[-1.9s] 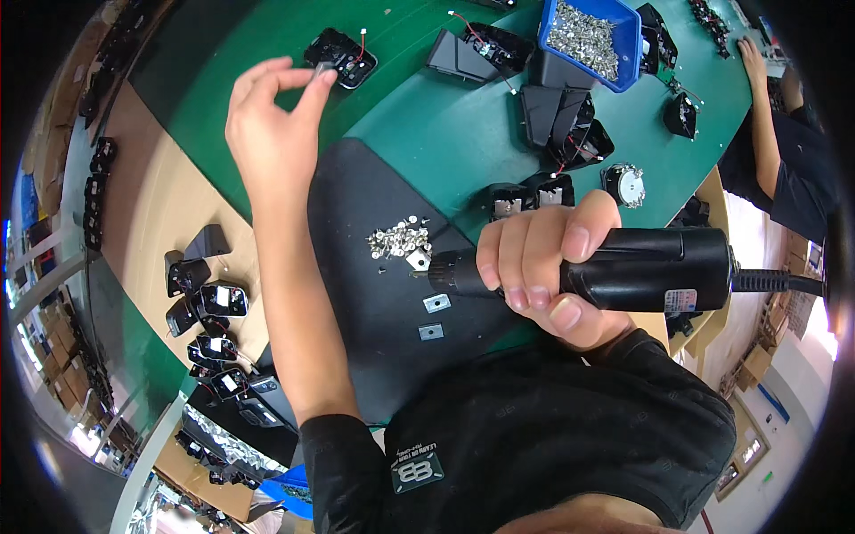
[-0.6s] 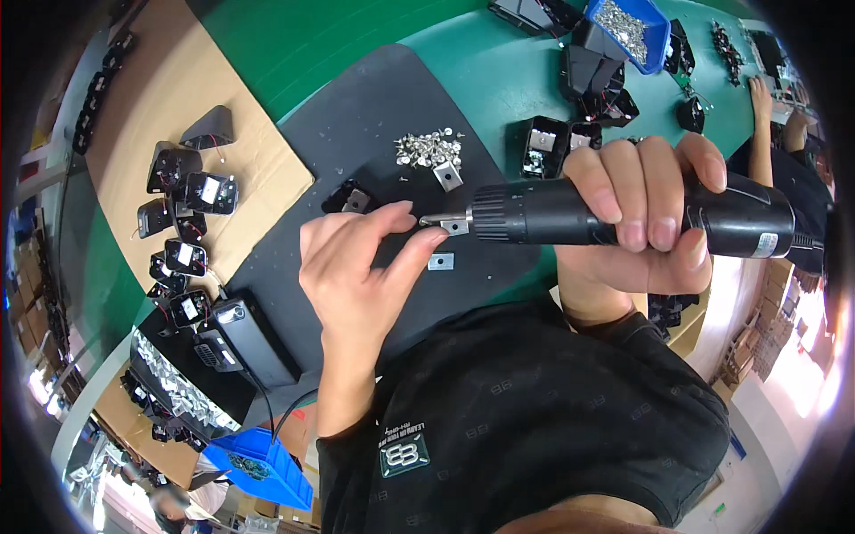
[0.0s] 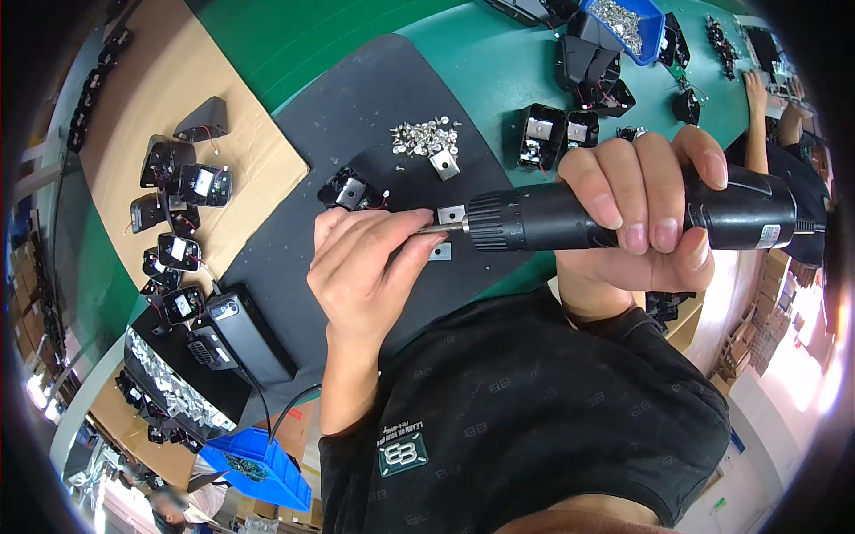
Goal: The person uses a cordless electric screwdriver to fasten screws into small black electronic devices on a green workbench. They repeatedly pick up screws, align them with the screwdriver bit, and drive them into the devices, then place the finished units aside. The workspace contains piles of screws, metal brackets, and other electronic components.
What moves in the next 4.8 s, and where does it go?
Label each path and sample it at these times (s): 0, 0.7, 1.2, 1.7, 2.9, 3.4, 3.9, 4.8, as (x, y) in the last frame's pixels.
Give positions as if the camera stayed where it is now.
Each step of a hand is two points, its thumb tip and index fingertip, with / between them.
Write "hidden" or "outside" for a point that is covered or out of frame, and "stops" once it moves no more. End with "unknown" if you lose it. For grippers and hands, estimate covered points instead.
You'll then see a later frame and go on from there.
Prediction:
black electric screwdriver: (625, 216) (620, 226) (570, 208) (496, 184) (613, 138) (617, 95) (640, 112) (717, 159)
black plastic device housing: (346, 191) (346, 191) (357, 201) (371, 205) (288, 131) (196, 117) stops
small metal bracket: (351, 194) (351, 194) (351, 194) (351, 194) (279, 122) (205, 123) stops
small metal bracket: (444, 164) (444, 164) (444, 164) (444, 164) (444, 164) (444, 164) (446, 167) (391, 20)
left hand: (442, 237)/(416, 218) (452, 276)/(406, 260) (390, 238)/(337, 172) (390, 225)/(364, 157) (311, 168)/(259, 106) (231, 151)/(172, 129) (437, 190)/(435, 157) (406, 27)/(390, 25)
right hand: (703, 268)/(722, 185) (695, 290)/(725, 202) (615, 276)/(646, 178) (482, 229)/(514, 138) (625, 188)/(652, 119) (574, 114)/(600, 56) (643, 149)/(670, 80) (696, 198)/(733, 154)

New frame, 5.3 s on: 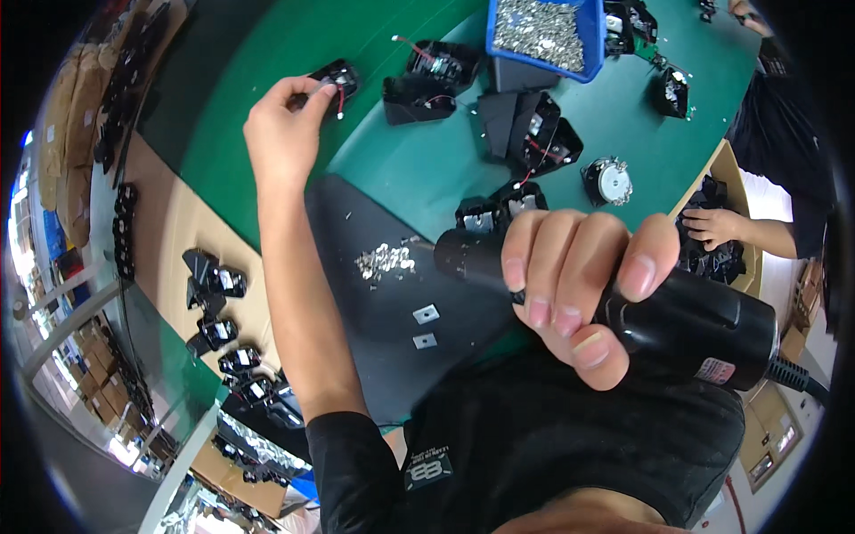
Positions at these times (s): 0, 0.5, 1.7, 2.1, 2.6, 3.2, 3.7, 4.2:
black electric screwdriver: (608, 296) (521, 310) (468, 331) (463, 346) (453, 375) (457, 371) (426, 365) (415, 346)
black plastic device housing: (329, 84) (351, 312) (356, 306) (339, 311) (339, 311) (339, 311) (354, 302) (373, 305)
small metal bracket: (321, 85) (356, 317) (359, 293) (240, 316) stops
left hand: (326, 89)/(312, 91) (344, 322)/(338, 314) (352, 299)/(332, 282) (347, 322)/(315, 305) (403, 325)/(381, 313) (405, 327)/(384, 318) (390, 323)/(326, 289) (399, 310)/(352, 275)
right hand: (575, 360)/(649, 280) (528, 349)/(570, 265) (468, 361)/(478, 295) (487, 391)/(497, 331) (488, 429)/(493, 382) (493, 425)/(499, 382) (443, 410)/(439, 354) (402, 350)/(395, 315)

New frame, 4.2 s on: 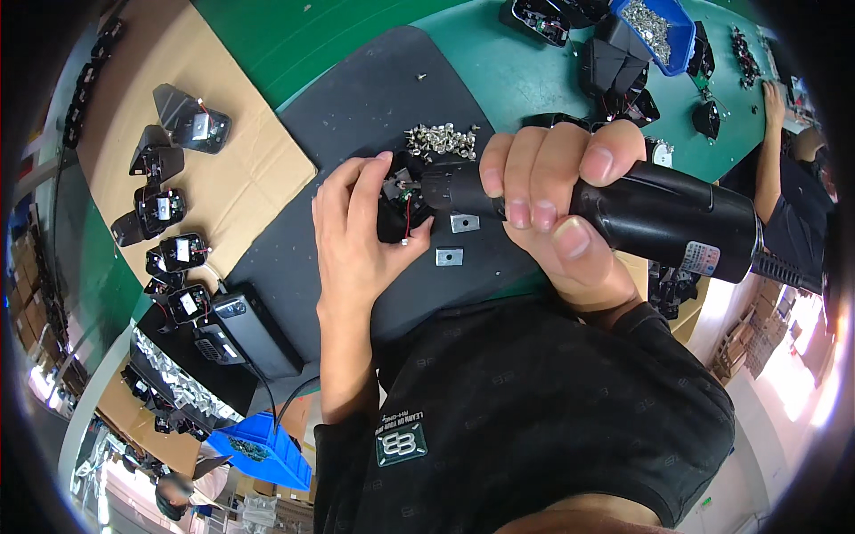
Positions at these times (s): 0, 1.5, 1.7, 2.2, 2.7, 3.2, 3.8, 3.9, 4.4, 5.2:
black electric screwdriver: (594, 206) (644, 130) (612, 117) (688, 165) (756, 218) (760, 212) (717, 185) (710, 183) (700, 171) (659, 179)
black plastic device housing: (401, 200) (201, 191) stops
black device housing with silver rim: (537, 19) (537, 19) (537, 19) (537, 19) (537, 19) (521, 15) (377, 89) (377, 89) (367, 90) (377, 77)
small metal bracket: (465, 223) (465, 223) (465, 223) (466, 242) (531, 21) (511, 11) (353, 83) (365, 83) (369, 80) (374, 74)
left hand: (414, 221)/(387, 155) (240, 201)/(187, 180) (365, 208)/(347, 176) (460, 243)/(458, 229) (516, 28)/(510, 15) (507, 15)/(494, 9) (356, 86)/(345, 79) (364, 86)/(352, 80) (363, 79)/(329, 40) (431, 157)/(429, 143)
right hand: (538, 221)/(601, 152) (610, 132)/(665, 62) (561, 131)/(618, 38) (693, 259)/(735, 121) (749, 267)/(786, 228) (752, 250)/(787, 214) (727, 210)/(762, 169) (721, 204)/(756, 164) (716, 200)/(750, 152) (700, 222)/(741, 120)

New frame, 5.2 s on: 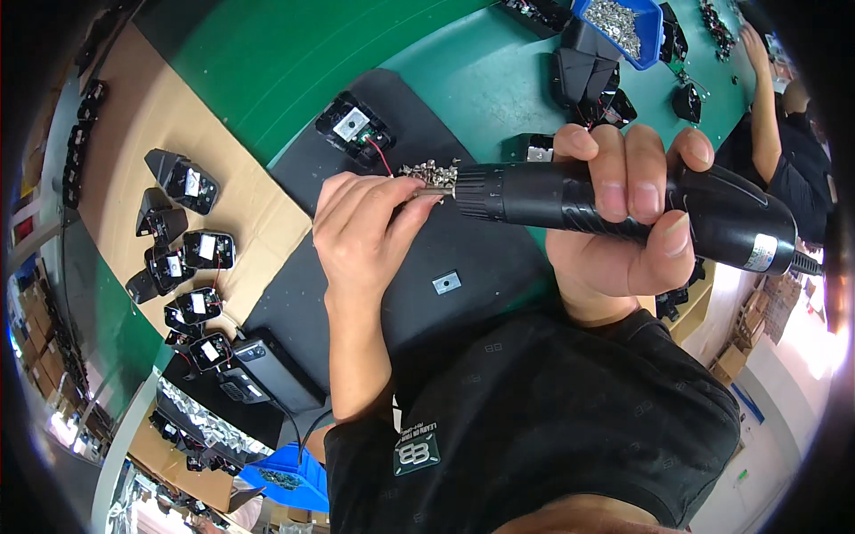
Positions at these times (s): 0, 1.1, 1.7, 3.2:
black electric screwdriver: (625, 203) (598, 190) (592, 176) (487, 110)
left hand: (417, 196)/(412, 184) (419, 207)/(397, 195) (413, 212)/(346, 146) (379, 157)/(348, 89)
right hand: (669, 240)/(708, 125) (674, 242)/(684, 132) (663, 230)/(680, 124) (442, 76)/(408, 63)

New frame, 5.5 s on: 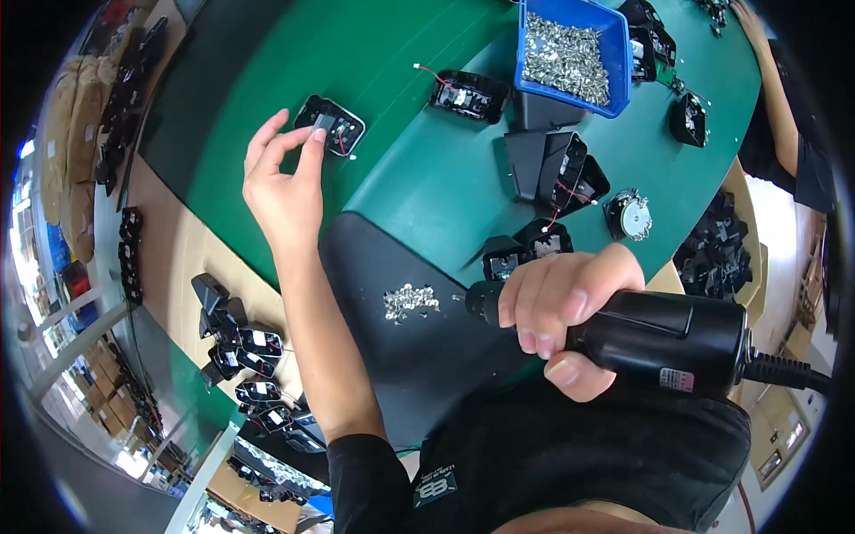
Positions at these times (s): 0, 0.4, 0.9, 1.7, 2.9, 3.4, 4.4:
black electric screwdriver: (608, 327) (599, 328) (541, 350) (468, 427) (442, 426) (392, 420) (370, 447)
black plastic device housing: (330, 125) (320, 130) (359, 342) (353, 340) (353, 340) (376, 340) (372, 339)
small metal bracket: (323, 123) (320, 121) (355, 335) (346, 355) stops
left hand: (316, 133)/(306, 130) (311, 127)/(294, 110) (348, 336)/(330, 317) (415, 357)/(405, 355) (423, 366)/(393, 357) (404, 337)/(347, 312) (401, 336)/(352, 309)
right hand: (535, 370)/(577, 299) (527, 372)/(554, 302) (544, 384)/(558, 293) (521, 473)/(485, 418) (473, 461)/(441, 399) (387, 417)/(373, 395) (365, 445)/(348, 435)

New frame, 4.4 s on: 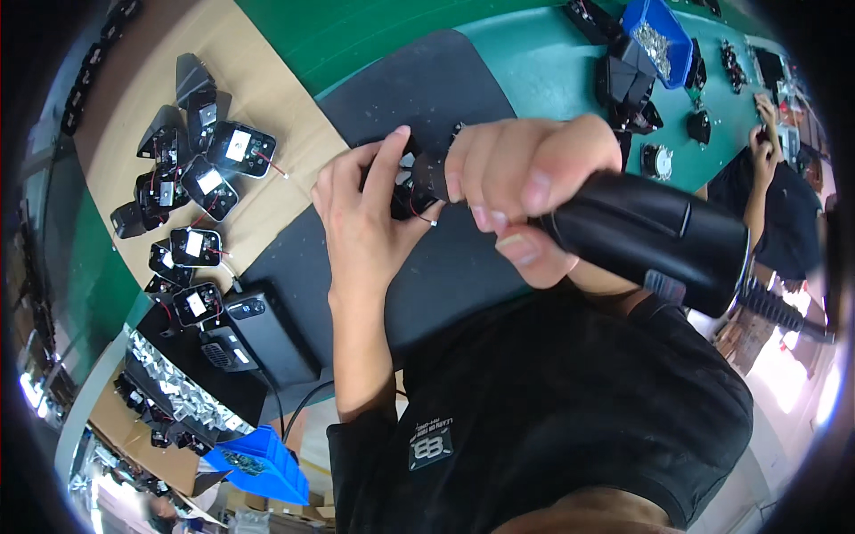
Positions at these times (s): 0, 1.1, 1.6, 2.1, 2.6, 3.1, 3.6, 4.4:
black electric screwdriver: (581, 214) (696, 202) (738, 253) (732, 244) (725, 236) (752, 244) (750, 254) (746, 240)
black plastic device housing: (615, 80) (615, 80) (615, 80) (615, 80) (615, 80) (615, 80) (594, 79) (567, 74)
left hand: (425, 204)/(406, 132) (374, 177)/(359, 130) (543, 227)/(565, 193) (538, 218)/(558, 202) (540, 226)/(550, 205) (593, 153)/(625, 121) (588, 104)/(613, 53) (553, 15)/(571, 7)
right hand: (508, 250)/(558, 182) (670, 225)/(700, 154) (738, 304)/(770, 253) (739, 295)/(770, 240) (730, 284)/(759, 224) (735, 284)/(768, 239) (713, 281)/(757, 232) (714, 269)/(751, 220)

